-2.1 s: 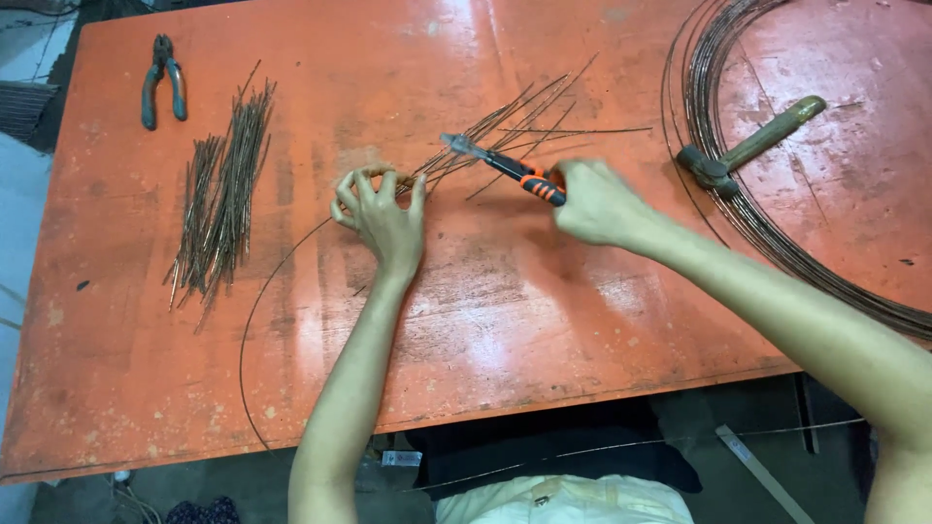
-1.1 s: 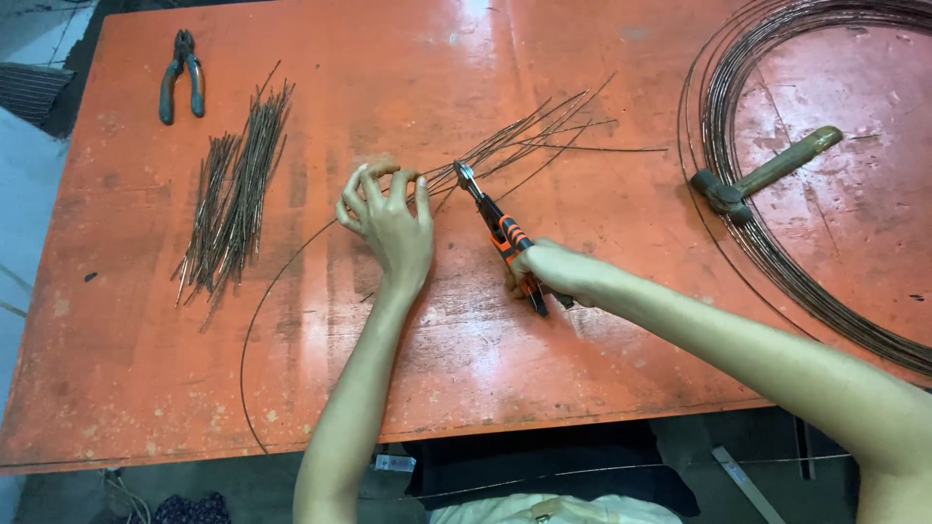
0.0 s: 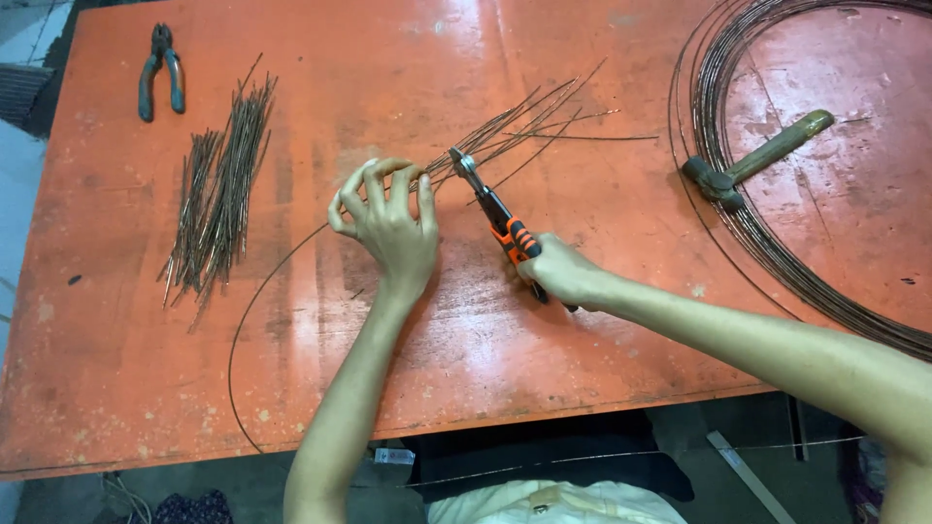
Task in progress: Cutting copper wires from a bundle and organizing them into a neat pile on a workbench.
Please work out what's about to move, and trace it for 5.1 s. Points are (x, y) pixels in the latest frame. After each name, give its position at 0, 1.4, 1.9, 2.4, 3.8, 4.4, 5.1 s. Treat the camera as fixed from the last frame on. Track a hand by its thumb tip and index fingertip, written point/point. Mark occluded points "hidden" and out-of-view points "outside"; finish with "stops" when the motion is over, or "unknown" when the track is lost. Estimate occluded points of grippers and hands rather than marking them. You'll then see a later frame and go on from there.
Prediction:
orange and black bolt cutters: (507, 227) (534, 233) (543, 234) stops
long curved copper wire strand: (258, 293) (263, 283) (292, 290) (307, 291) (291, 250) (292, 291) (291, 286)
left hand: (419, 173)/(420, 180) (398, 182)/(407, 170) (448, 192)/(458, 171) (486, 206)/(493, 183) (458, 162)/(464, 157) (450, 202)/(445, 200) (451, 202)/(444, 201)
right hand: (521, 275)/(514, 274) (550, 256)/(570, 222) (552, 270)/(573, 206) (536, 241)/(554, 182) (587, 193)/(592, 156) (538, 154)/(552, 169) (541, 155)/(549, 173)

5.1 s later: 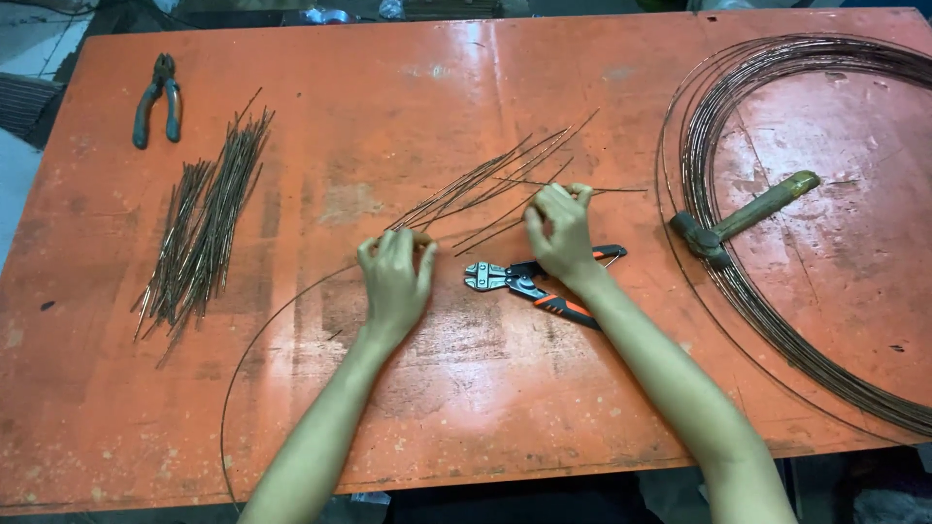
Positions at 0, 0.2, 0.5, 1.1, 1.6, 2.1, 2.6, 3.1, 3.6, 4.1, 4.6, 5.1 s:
left hand: (436, 246)/(428, 245) (412, 235)/(408, 226) (423, 243)/(426, 224) (426, 245)/(427, 223) (429, 245)/(434, 219) (426, 241)/(431, 217) (431, 239)/(429, 228) (421, 239)/(421, 231) (420, 237)/(417, 239) (422, 243)/(423, 235) (416, 237)/(410, 235) (420, 229)/(409, 239)
right hand: (528, 205)/(535, 222) (505, 216)/(505, 199) (488, 216)/(503, 197) (488, 211)/(501, 173) (473, 207)/(488, 159) (488, 204)/(501, 158) (449, 213)/(493, 146) (439, 222)/(491, 148) (433, 230)/(484, 149) (439, 225)/(485, 180) (441, 225)/(495, 150) (436, 224)/(507, 138)

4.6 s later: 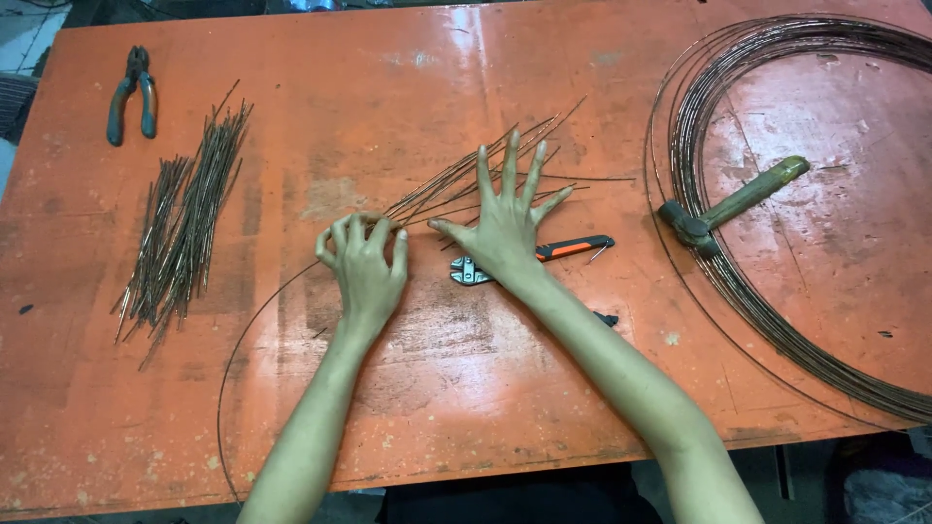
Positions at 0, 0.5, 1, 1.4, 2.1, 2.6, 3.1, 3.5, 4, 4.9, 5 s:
orange and black bolt cutters: (517, 269) (517, 269) (517, 269) (517, 269) (529, 276) (529, 259) (471, 270) (457, 273) stops
long curved copper wire strand: (252, 320) (246, 322) (243, 325) (244, 326) (251, 326) (248, 340) (249, 331) (240, 332) (240, 333) stops
left hand: (401, 234)/(396, 232) (404, 225)/(394, 236) (402, 225)/(393, 231) (405, 226)/(393, 232) (406, 228)/(394, 238) (404, 229)/(391, 239) (394, 222)/(382, 231) (382, 216)/(369, 224) (385, 211)/(373, 223) (399, 216)/(385, 226) (400, 215)/(386, 226)
right hand: (426, 221)/(479, 143) (420, 220)/(490, 131) (422, 217)/(483, 130) (424, 217)/(475, 133) (565, 329)/(558, 238) (566, 279)/(562, 232) (481, 314)/(478, 306) (462, 311)/(477, 318) (462, 314)/(469, 320) (462, 312)/(466, 315) (467, 312)/(469, 312)

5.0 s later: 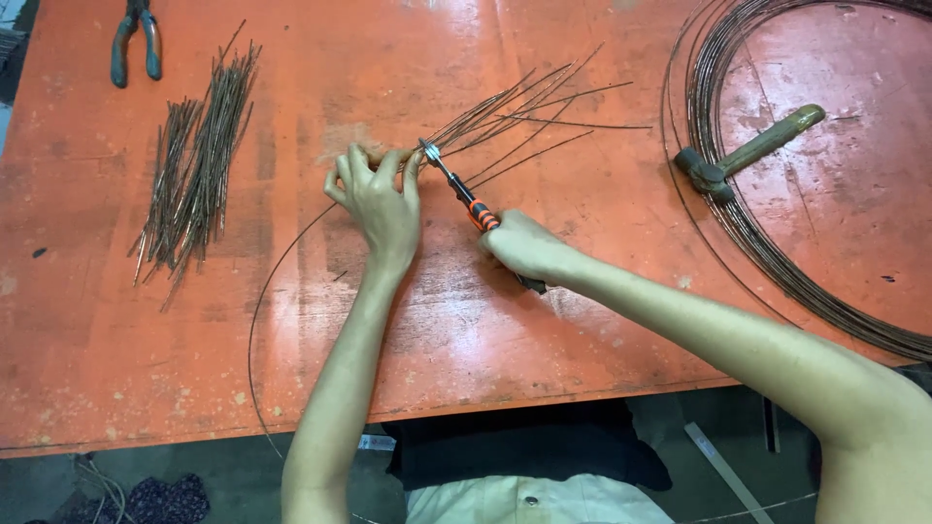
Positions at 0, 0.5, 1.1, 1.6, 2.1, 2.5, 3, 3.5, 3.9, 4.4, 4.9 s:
orange and black bolt cutters: (479, 214) (483, 215) (506, 203) (528, 217) stops
long curved copper wire strand: (271, 271) (267, 271) (256, 262) (300, 260) (335, 257) (363, 271) (295, 109) (274, 253) (249, 257) (259, 250) (261, 248)
left hand: (420, 153)/(407, 165) (421, 150)/(409, 164) (395, 151)/(390, 146) (433, 177)/(450, 139) (441, 188)/(448, 137) (410, 211)/(427, 186) (409, 45)/(422, 51) (428, 180)/(434, 152) (430, 215)/(438, 205) (415, 173)/(420, 152) (409, 176)/(408, 157)
right hand: (487, 251)/(487, 254) (482, 250)/(488, 249) (500, 235)/(514, 228) (510, 252)/(550, 199) (523, 144)/(519, 120) (578, 183)/(575, 152) (561, 162)/(577, 117) (554, 178)/(553, 148) (551, 187)/(558, 197) (497, 151)/(495, 137) (459, 135)/(500, 63)

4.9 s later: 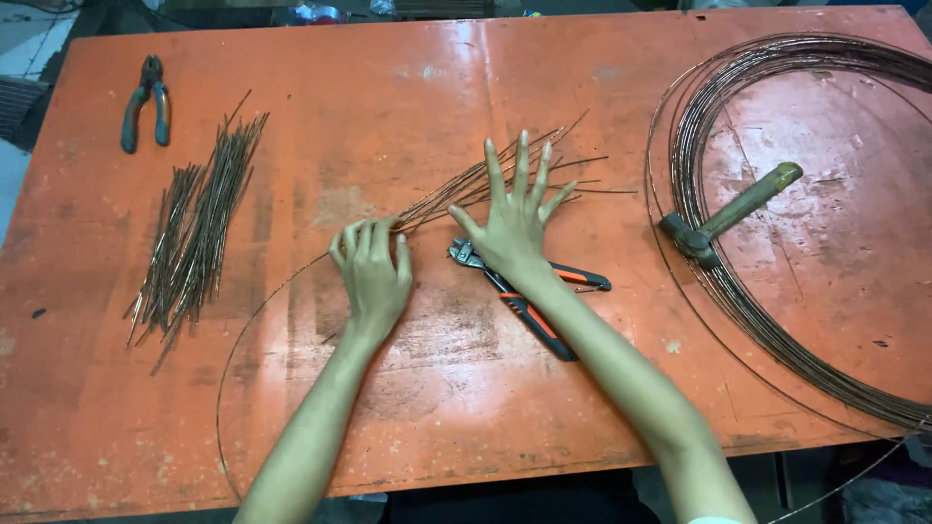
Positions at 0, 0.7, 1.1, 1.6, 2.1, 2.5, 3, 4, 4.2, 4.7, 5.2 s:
orange and black bolt cutters: (517, 284) (517, 284) (517, 284) (517, 284) (517, 284) (518, 282) (530, 249) (485, 250) (491, 264) stops
long curved copper wire strand: (253, 314) (247, 317) (241, 327) (241, 329) (236, 331) (232, 332) (230, 338) (229, 335) (234, 333) (251, 329) (262, 326)
left hand: (401, 240)/(401, 222) (402, 233)/(393, 234) (412, 234)/(394, 236) (412, 231)/(393, 237) (405, 232)/(382, 237) (404, 237)/(382, 240) (400, 240)/(379, 245) (388, 231)/(364, 235) (403, 220)/(378, 227) (426, 212)/(403, 222) (437, 211)/(418, 224)
right hand: (449, 204)/(486, 140) (434, 216)/(482, 137) (427, 221)/(479, 136) (427, 221)/(477, 138) (461, 247)/(475, 201) (526, 341)/(542, 255) (548, 274)/(545, 229) (489, 285)/(497, 289) (490, 302)/(500, 313) (482, 307)/(494, 316) (485, 303)/(493, 310)

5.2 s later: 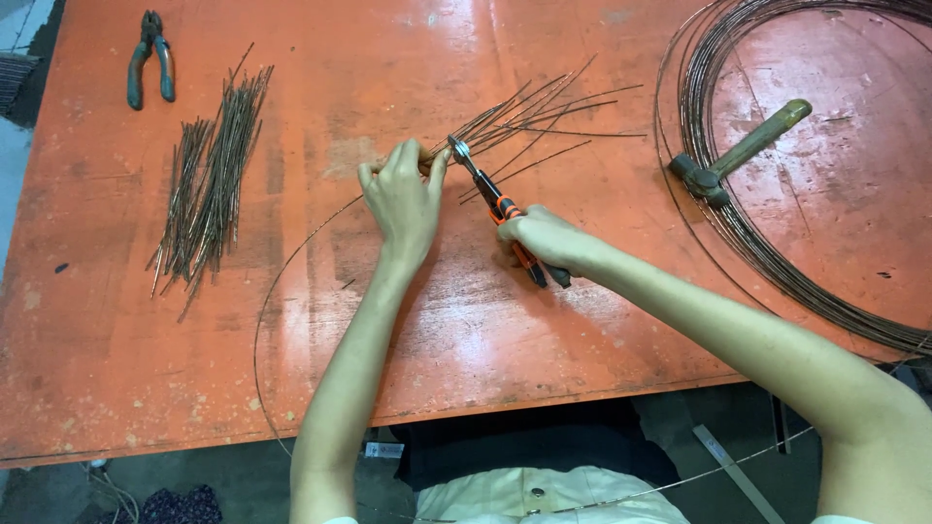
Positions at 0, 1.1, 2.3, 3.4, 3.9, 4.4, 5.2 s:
orange and black bolt cutters: (504, 208) (508, 209) (529, 238) (535, 229) stops
long curved copper wire strand: (284, 266) (278, 270) (279, 285) (313, 262) (322, 256) (341, 304) (266, 231)
left hand: (449, 151)/(431, 164) (452, 151)/(434, 165) (465, 191)/(446, 197) (476, 175)/(489, 159) (496, 181)/(508, 148) (389, 238)/(401, 213) (393, 160)/(411, 139)
right hand: (498, 244)/(505, 252) (499, 242)/(511, 252) (538, 261)/(546, 265) (499, 259)/(536, 208) (511, 206)/(520, 139) (578, 228)/(596, 179) (571, 214)/(571, 175)

